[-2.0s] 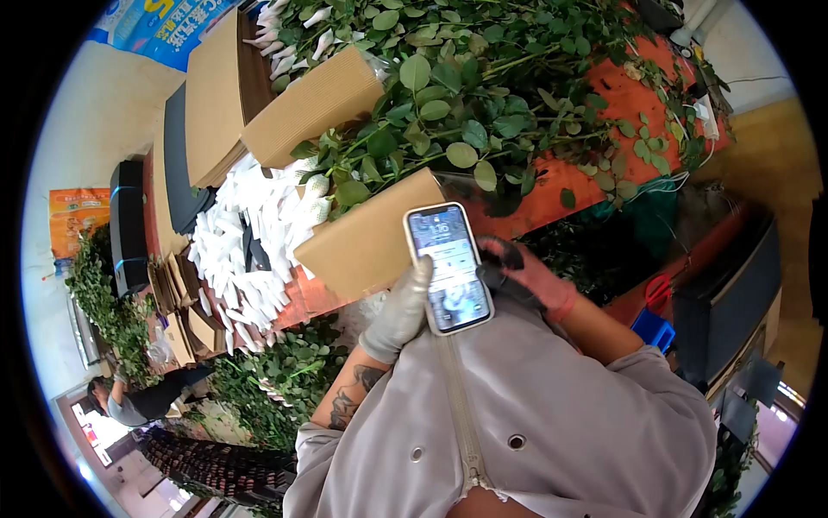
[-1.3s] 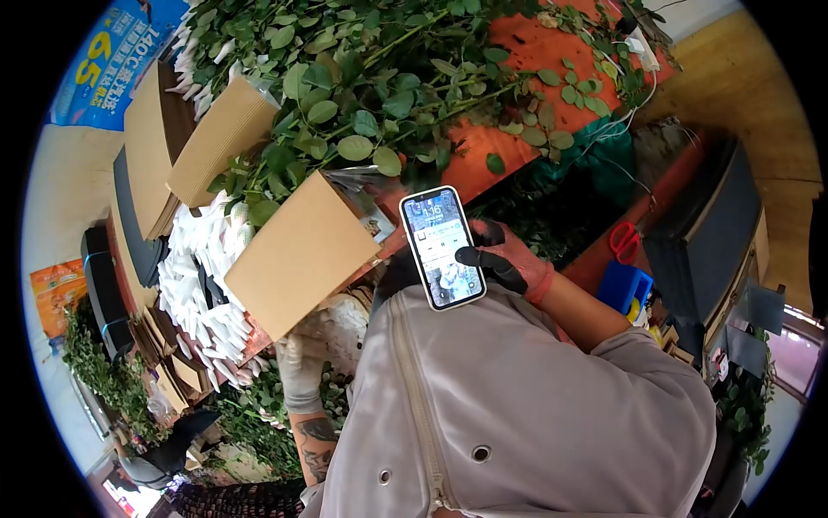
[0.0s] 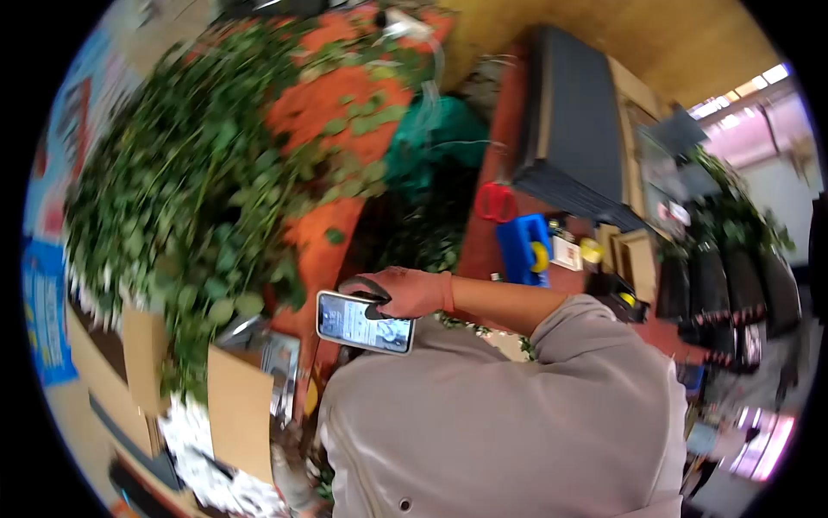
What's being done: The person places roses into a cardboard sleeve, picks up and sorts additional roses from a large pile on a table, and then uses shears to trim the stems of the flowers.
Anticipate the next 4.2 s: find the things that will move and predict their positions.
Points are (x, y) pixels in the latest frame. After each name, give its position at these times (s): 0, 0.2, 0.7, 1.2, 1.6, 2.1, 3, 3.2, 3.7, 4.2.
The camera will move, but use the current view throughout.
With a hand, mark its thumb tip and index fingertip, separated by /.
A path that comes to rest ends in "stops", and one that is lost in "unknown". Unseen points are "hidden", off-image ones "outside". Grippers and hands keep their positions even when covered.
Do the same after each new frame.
smartphone in pale case: (365, 322) (483, 170) hidden hidden hidden hidden hidden hidden hidden (522, 129)
corrugated cardboard sleeve: (201, 388) (201, 388) (201, 388) (180, 369) (195, 355) stops
pink rose with leafy stem: hidden hidden hidden (198, 410) (214, 404) (216, 398) hidden hidden hidden hidden
rose with bent stem: hidden hidden hidden hidden hidden hidden (170, 338) (154, 319) (133, 72) outside
left hand: (273, 446)/(274, 419) (291, 424)/(293, 404) (207, 444)/(185, 428) (218, 421)/(208, 414) (210, 425)/(202, 412) (210, 420)/(206, 407) (209, 400)/(204, 390) (209, 399)/(205, 390) (212, 399)/(209, 390) (215, 396)/(205, 380)
right hand: (384, 314)/(357, 289) (501, 173)/(497, 140) (561, 88)/(574, 70) (190, 391)/(183, 386) (215, 377)/(205, 378) (190, 338)/(183, 344) (169, 303)/(157, 299) (152, 282)/(138, 275) (153, 54)/(157, 39) outside

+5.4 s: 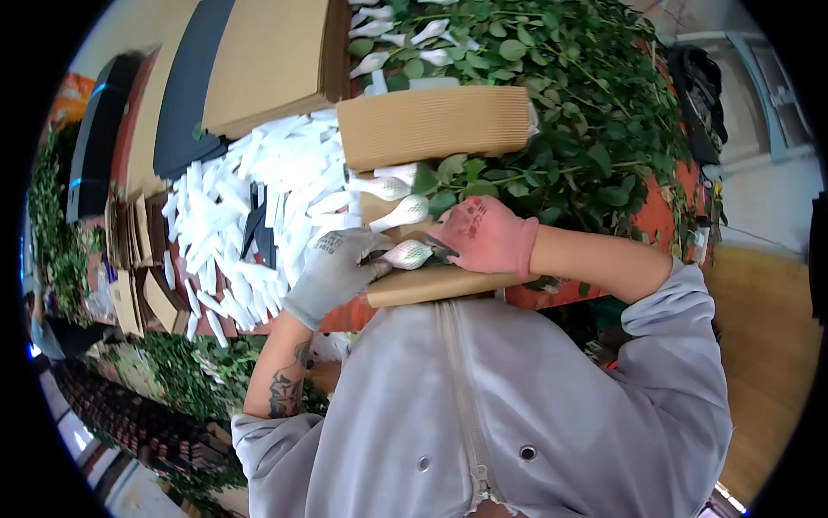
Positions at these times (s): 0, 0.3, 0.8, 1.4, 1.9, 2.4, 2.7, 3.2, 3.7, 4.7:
pink rose with leafy stem: (410, 210) (410, 210) (412, 211) (613, 35) (422, 226) (406, 232) (403, 232) hidden hidden (401, 233)
pink rose with leafy stem: (388, 188) (388, 188) (388, 188) (388, 188) (388, 188) (388, 188) (388, 188) (426, 180) (407, 215) (398, 214)
left hand: (384, 266)/(386, 246) (374, 267)/(380, 256) (430, 297)/(425, 260) (428, 300)/(421, 268) (428, 300)/(420, 268) (384, 249)/(381, 227) (329, 246)/(334, 229) (434, 291)/(414, 243) (432, 293)/(410, 246) (370, 239)/(376, 214)
right hand: (455, 261)/(442, 236) (454, 253)/(447, 237) (452, 242)/(442, 226) (649, 92)/(663, 66) (473, 225)/(457, 210) (451, 227)/(428, 213) (450, 229)/(431, 217) (452, 210)/(446, 184) (447, 221)/(438, 200) (439, 221)/(423, 206)

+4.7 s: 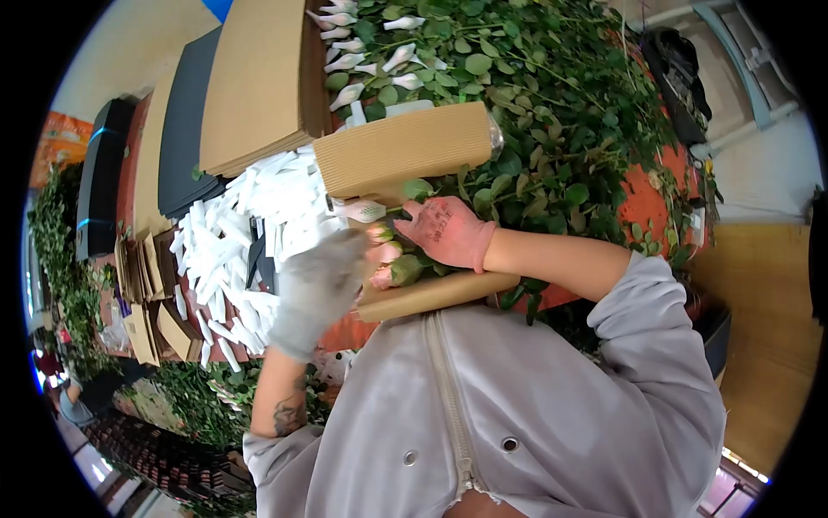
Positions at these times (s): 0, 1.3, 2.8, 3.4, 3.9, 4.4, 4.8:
pink rose with leafy stem: hidden hidden (339, 18) outside (363, 205) (372, 199) (374, 200)
left hand: (353, 259)/(357, 237) (351, 225)/(352, 214) (402, 243)/(388, 206) (403, 266)/(391, 215) (404, 269)/(394, 225) (403, 270)/(387, 232) (349, 225)/(340, 222)
right hand: (419, 237)/(404, 225) (415, 216)/(399, 201) (409, 1)/(403, 1) unknown

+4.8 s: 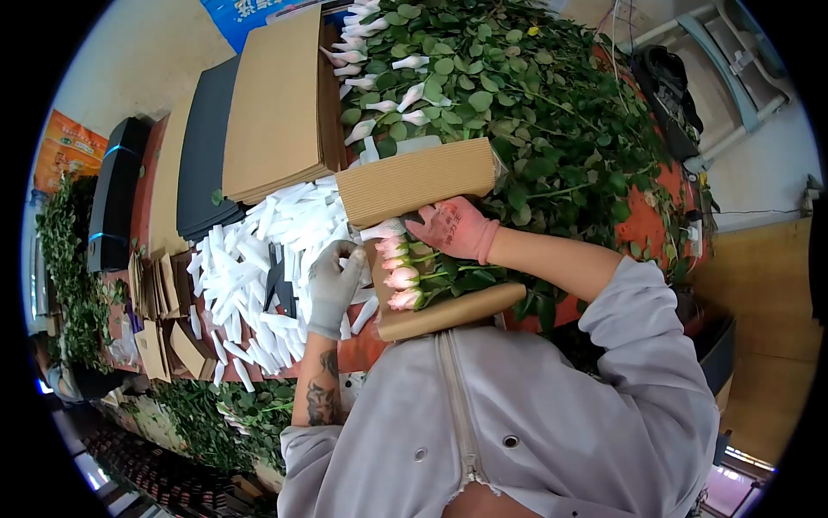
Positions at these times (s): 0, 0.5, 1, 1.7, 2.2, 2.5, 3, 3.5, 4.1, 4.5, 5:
corrugated cardboard sleeve: (431, 241) (431, 241) (431, 241) (431, 241) (431, 241) (431, 241) (431, 241) (436, 254) (433, 278) (438, 265) (438, 265)
left hand: (368, 251)/(358, 248) (364, 228)/(366, 245) (319, 272)/(313, 267) (386, 260)/(392, 247) (399, 263)/(390, 244) (402, 275)/(391, 245) (402, 278)/(389, 246) (397, 366)/(397, 370) (329, 331)/(334, 333) (440, 308)/(404, 271) (441, 306)/(406, 271)
right hand: (423, 230)/(408, 220) (424, 234)/(410, 224) (427, 236)/(422, 228) (428, 259)/(428, 252) (432, 275)/(428, 266) (439, 288)/(432, 272) (438, 286)/(433, 277) (519, 303)/(494, 256) (516, 378)/(486, 354) (422, 253)/(425, 236) (420, 246)/(416, 236)

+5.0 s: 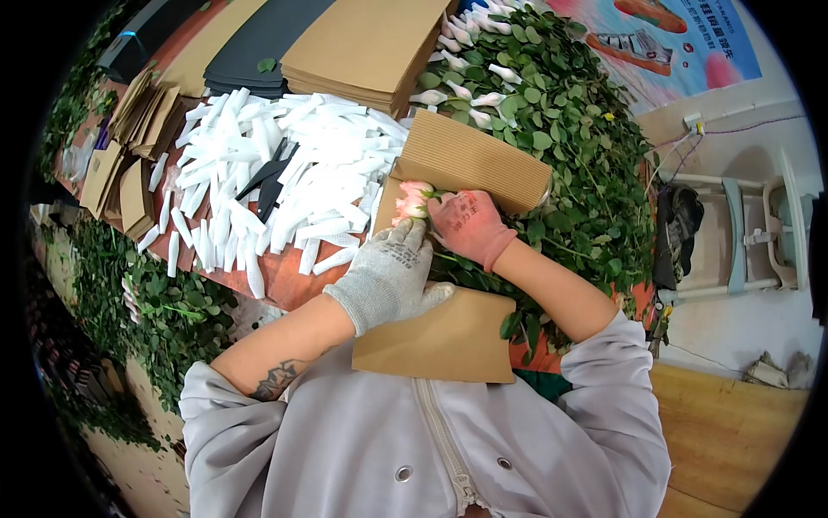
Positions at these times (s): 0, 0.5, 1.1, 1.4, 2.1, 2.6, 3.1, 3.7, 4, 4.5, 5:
corrugated cardboard sleeve: (453, 246) (453, 246) (453, 246) (453, 246) (456, 237) (451, 225) stops
corrugated cardboard sheet: hidden hidden hidden hidden (462, 217) (433, 229) (434, 230) (430, 231) (438, 232) (465, 232) (442, 235)
small folded cardboard strip: hidden hidden hidden hidden hidden (117, 194) (123, 188) (107, 174) (146, 114) (430, 200) (439, 228)
left hand: (444, 285)/(421, 236) (444, 263)/(419, 220) (439, 269)/(420, 221) (328, 316)/(331, 293) (412, 305)/(414, 248) (249, 185)/(240, 168) (137, 196)/(121, 205) (122, 188)/(110, 188) (155, 159)/(159, 137) (387, 193)/(381, 185) (401, 198)/(383, 212)
right hand: (440, 223)/(441, 211) (446, 219)/(452, 210) (447, 204)/(453, 201) (492, 286)/(494, 241) (444, 266)/(435, 233) (436, 252)/(434, 217) (436, 259)/(437, 219) (430, 252)/(431, 212) (430, 247)/(431, 204) (445, 200)/(428, 178) (459, 221)/(463, 231)

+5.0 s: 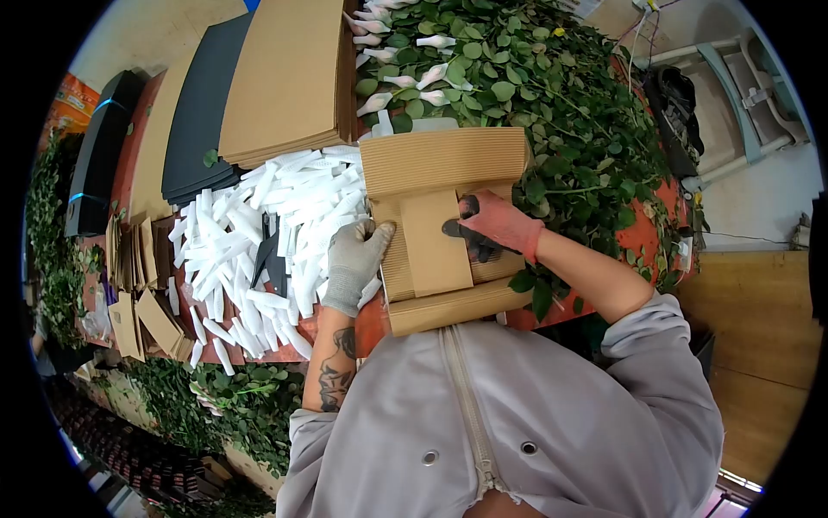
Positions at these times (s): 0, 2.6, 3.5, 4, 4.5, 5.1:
black plier stapler: (269, 256) (330, 202) (299, 207) stops
left hand: (389, 225)/(381, 242) (319, 205)/(295, 190) (317, 223)/(290, 183) (312, 221)/(284, 185) (312, 219)/(283, 185) (307, 216)/(276, 184)
right hand: (451, 227)/(460, 233) (429, 252)/(420, 237) (526, 83)/(525, 77) (588, 30)/(580, 16) (491, 37)/(479, 28) unknown

